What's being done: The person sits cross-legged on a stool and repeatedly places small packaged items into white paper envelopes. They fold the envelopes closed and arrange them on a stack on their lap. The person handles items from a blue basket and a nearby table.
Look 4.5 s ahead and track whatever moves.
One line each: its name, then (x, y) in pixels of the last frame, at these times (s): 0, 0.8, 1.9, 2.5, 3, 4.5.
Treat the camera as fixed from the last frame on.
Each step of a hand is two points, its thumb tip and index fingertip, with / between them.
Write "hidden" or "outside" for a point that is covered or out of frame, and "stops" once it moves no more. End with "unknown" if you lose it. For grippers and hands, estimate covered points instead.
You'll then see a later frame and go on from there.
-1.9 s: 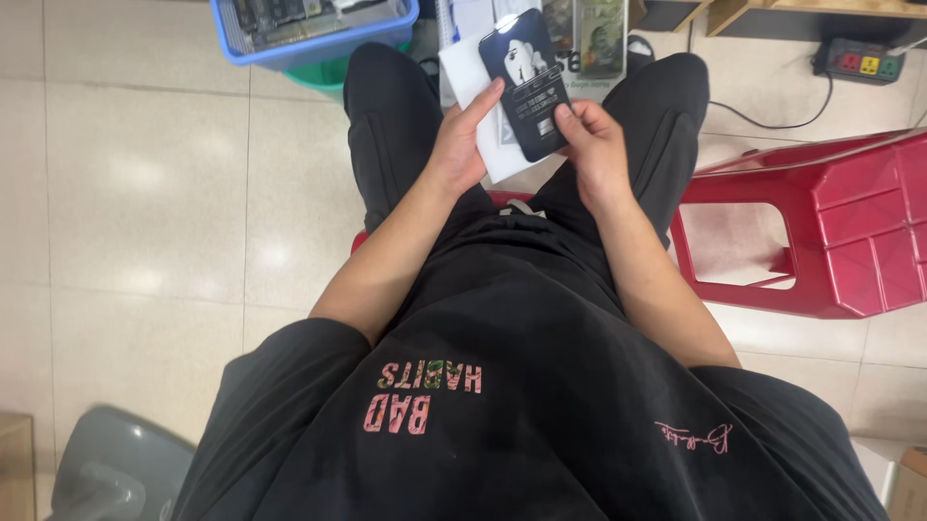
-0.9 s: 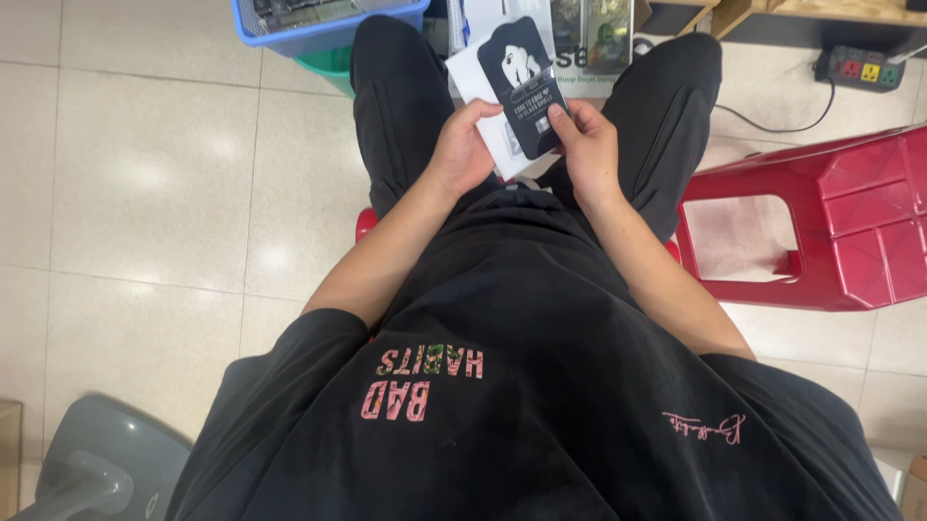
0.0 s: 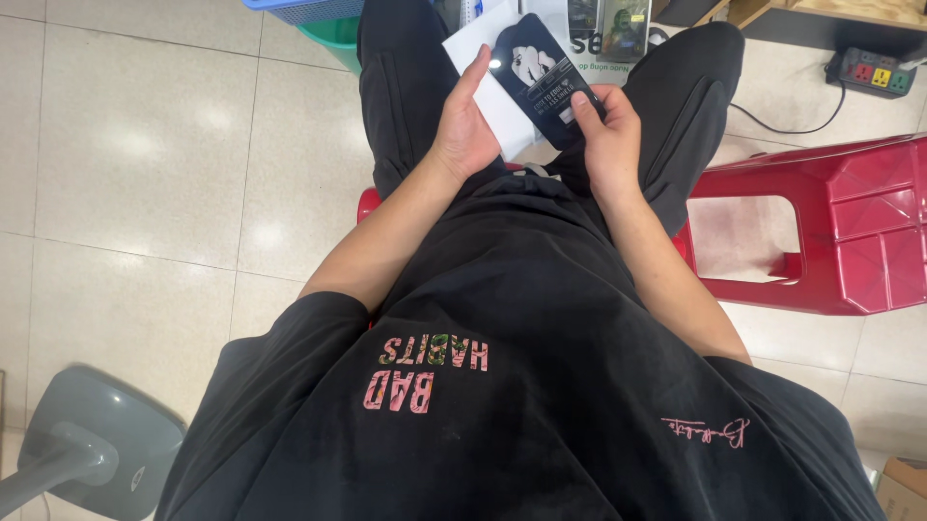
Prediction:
black glass screen protector: (546, 81) (516, 98) (524, 121) (491, 53) (480, 53) (553, 56)
white paper envelope: (490, 80) (477, 97) (489, 156) (463, 72) (438, 31) (510, 86)
translucent plastic sleeve: (536, 87) (490, 31) hidden hidden hidden (538, 151)
left hand: (491, 55)/(529, 47) (448, 47)/(517, 49) (495, 53)/(524, 62) (430, 16)/outside (408, 22)/(498, 5) (479, 12)/(573, 9)
right hand: (581, 102)/(580, 106) (552, 113)/(557, 113) (527, 154)/(537, 52) (499, 195)/(509, 100) (503, 179)/(502, 78) (547, 101)/(592, 30)

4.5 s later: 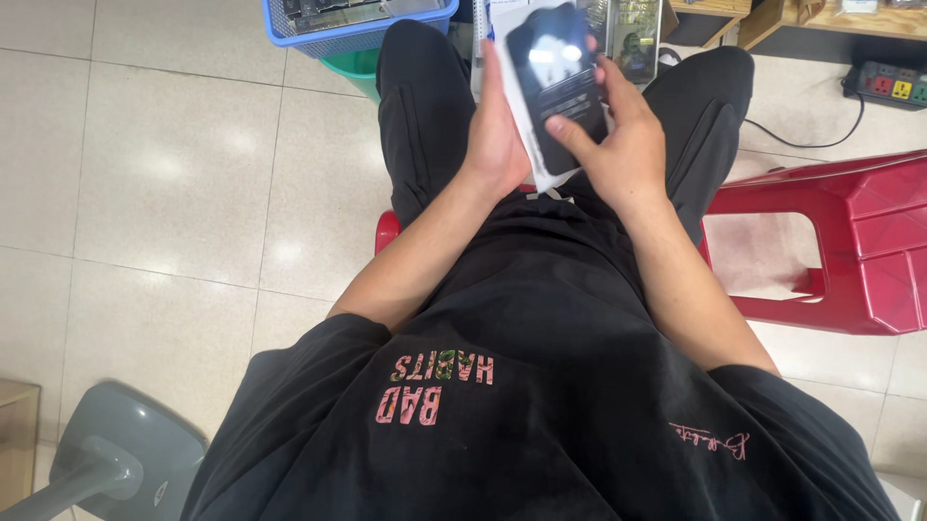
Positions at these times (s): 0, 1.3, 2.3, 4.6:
black glass screen protector: (559, 87) (548, 78) (547, 111) (670, 83)
white paper envelope: (519, 116) hidden (516, 130) (535, 126)
translucent plastic sleeve: (546, 177) hidden (532, 175) (571, 135)
left hand: (488, 50)/(577, 45) (497, 61)/(571, 60) (497, 69)/(557, 73) (570, 140)/(563, 105)
right hand: (555, 128)/(597, 62) (512, 193)/(514, 89) (557, 161)/(567, 149) (739, 15)/(749, 24)

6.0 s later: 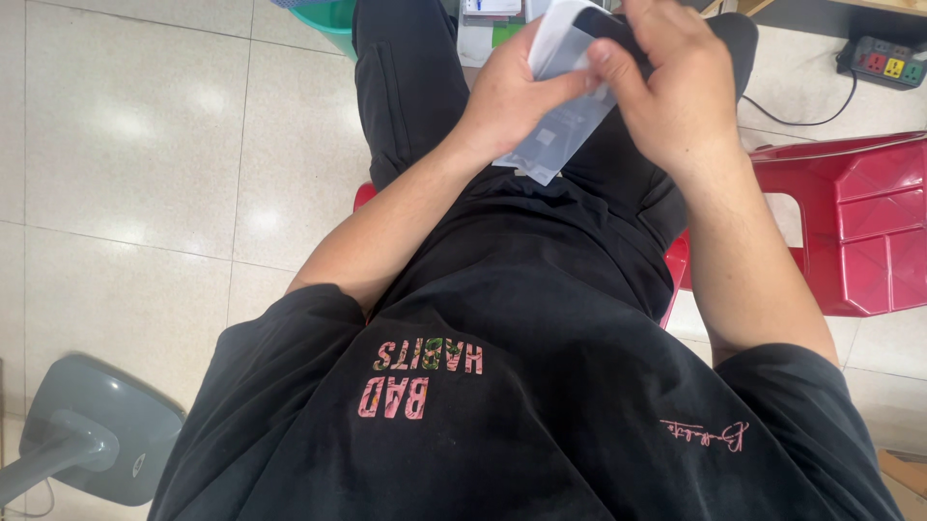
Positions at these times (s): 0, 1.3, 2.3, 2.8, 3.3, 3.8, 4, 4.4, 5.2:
black glass screen protector: (584, 65) (654, 49) (645, 25) (642, 33) hidden hidden hidden hidden hidden
white paper envelope: (547, 58) (523, 102) (543, 114) (549, 121) (548, 122) (542, 92) (560, 4) outside outside
translucent plastic sleeve: (565, 104) (651, 52) (639, 28) (636, 37) hidden hidden hidden hidden hidden
left hand: (605, 78)/(595, 48) (538, 74)/(547, 63) (552, 89)/(547, 122) (558, 95)/(570, 111) (576, 96)/(578, 109) (565, 35)/(574, 23) outside outside (568, 22)/(555, 18)
right hand: (597, 55)/(611, 8) (700, 33)/(716, 35) outside (713, 7)/(718, 13) (599, 136)/(586, 89) (561, 138)/(611, 27) (566, 99)/(564, 103) outside (635, 11)/(672, 5)

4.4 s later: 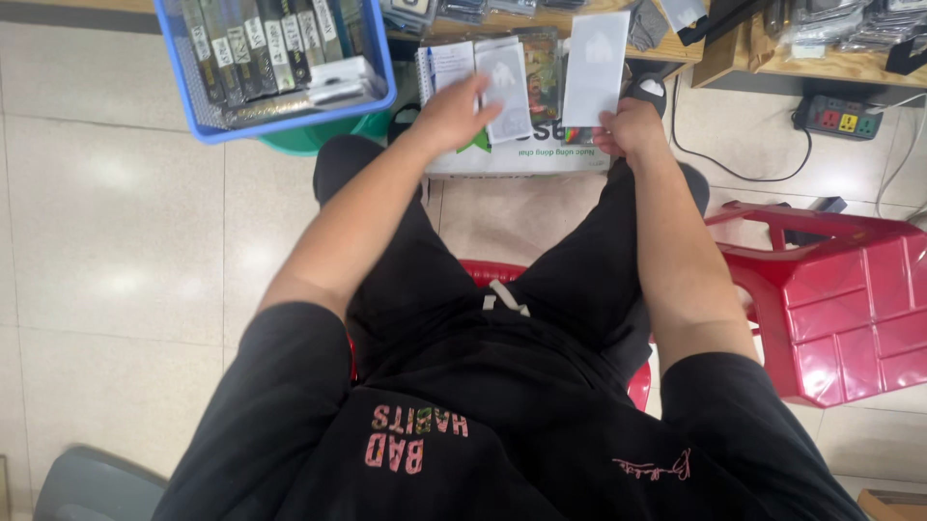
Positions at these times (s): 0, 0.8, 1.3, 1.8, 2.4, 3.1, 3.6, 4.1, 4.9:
white paper envelope: (505, 90) (505, 90) (507, 92) (508, 80) (506, 80) (505, 129) (511, 133) (493, 136) (520, 106)
black glass screen protector: hidden hidden hidden hidden hidden (538, 76) (567, 71) (634, 61) (548, 112)
translucent plastic sleeve: hidden hidden hidden hidden hidden hidden (567, 71) (629, 63) (538, 125)
left hand: (506, 114)/(487, 86) (517, 153)/(508, 140) (515, 149)/(508, 136) (496, 40)/(489, 57) (495, 42)/(496, 51) (535, 112)/(533, 110) (535, 133)/(534, 119) (508, 119)/(510, 128) (551, 106)/(566, 130)
right hand: (598, 116)/(594, 120) (585, 112)/(618, 104) (519, 127)/(541, 129) (546, 118)/(550, 122) (561, 97)/(560, 107) (554, 90)/(556, 81) (590, 71)/(597, 62) (674, 58)/(674, 58) (582, 78)/(577, 77)

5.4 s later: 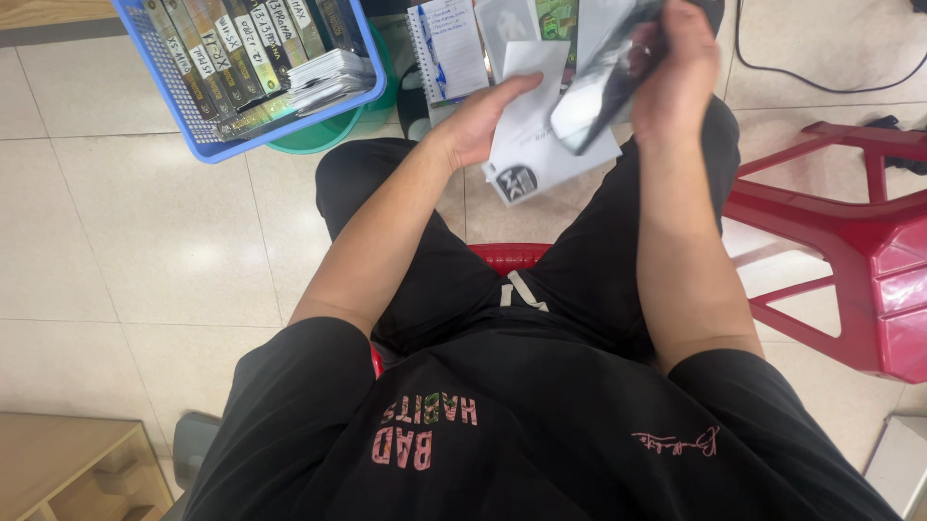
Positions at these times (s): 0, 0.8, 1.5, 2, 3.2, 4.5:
white paper envelope: (527, 109) (573, 211) (556, 167) (510, 118) (498, 228) (490, 198)
black glass screen protector: (611, 75) (590, 85) (657, 320) (588, 253) (561, 168) (469, 118)
translucent plastic sleeve: (550, 162) (591, 280) (592, 244) (578, 170) (512, 181) (420, 83)
left hand: (542, 84)/(570, 98) (582, 198)/(590, 206) (559, 162)/(569, 160) (500, 105)/(516, 94) (525, 124)/(581, 141) (397, 78)/(484, 71)
right hand: (678, 3)/(667, 19) (634, 16)/(636, 19) (675, 257)/(667, 272) (626, 192)/(619, 199) (595, 101)/(587, 121) (479, 255)/(495, 165)

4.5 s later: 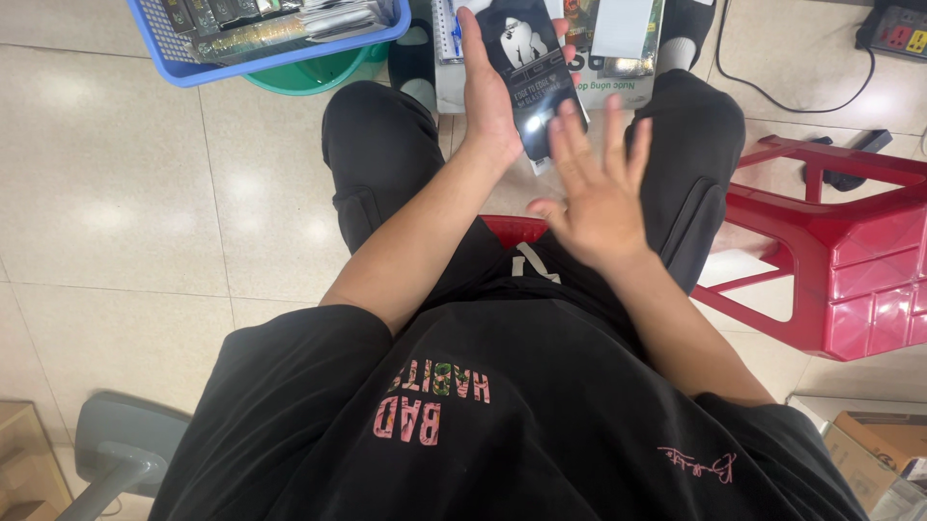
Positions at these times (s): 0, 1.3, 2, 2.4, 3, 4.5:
white paper envelope: (539, 164) hidden (560, 183) (553, 144) (551, 154) (545, 189)
black glass screen protector: (532, 75) (556, 77) (618, 96) (646, 73) (566, 96) (583, 117)
translucent plastic sleeve: (487, 29) (546, 18) (569, 86) (567, 83) (551, 75) (588, 103)
left hand: (464, 19)/(557, 26) (522, 40)/(587, 50) (599, 76)/(617, 67) (565, 54)/(589, 40) (530, 31)/(602, 45) (571, 39)/(624, 84)
right hand: (533, 219)/(556, 128) (529, 155)/(536, 56) (613, 80)/(650, 59) (654, 74)/(671, 61) (548, 146)/(571, 48) (585, 136)/(654, 61)

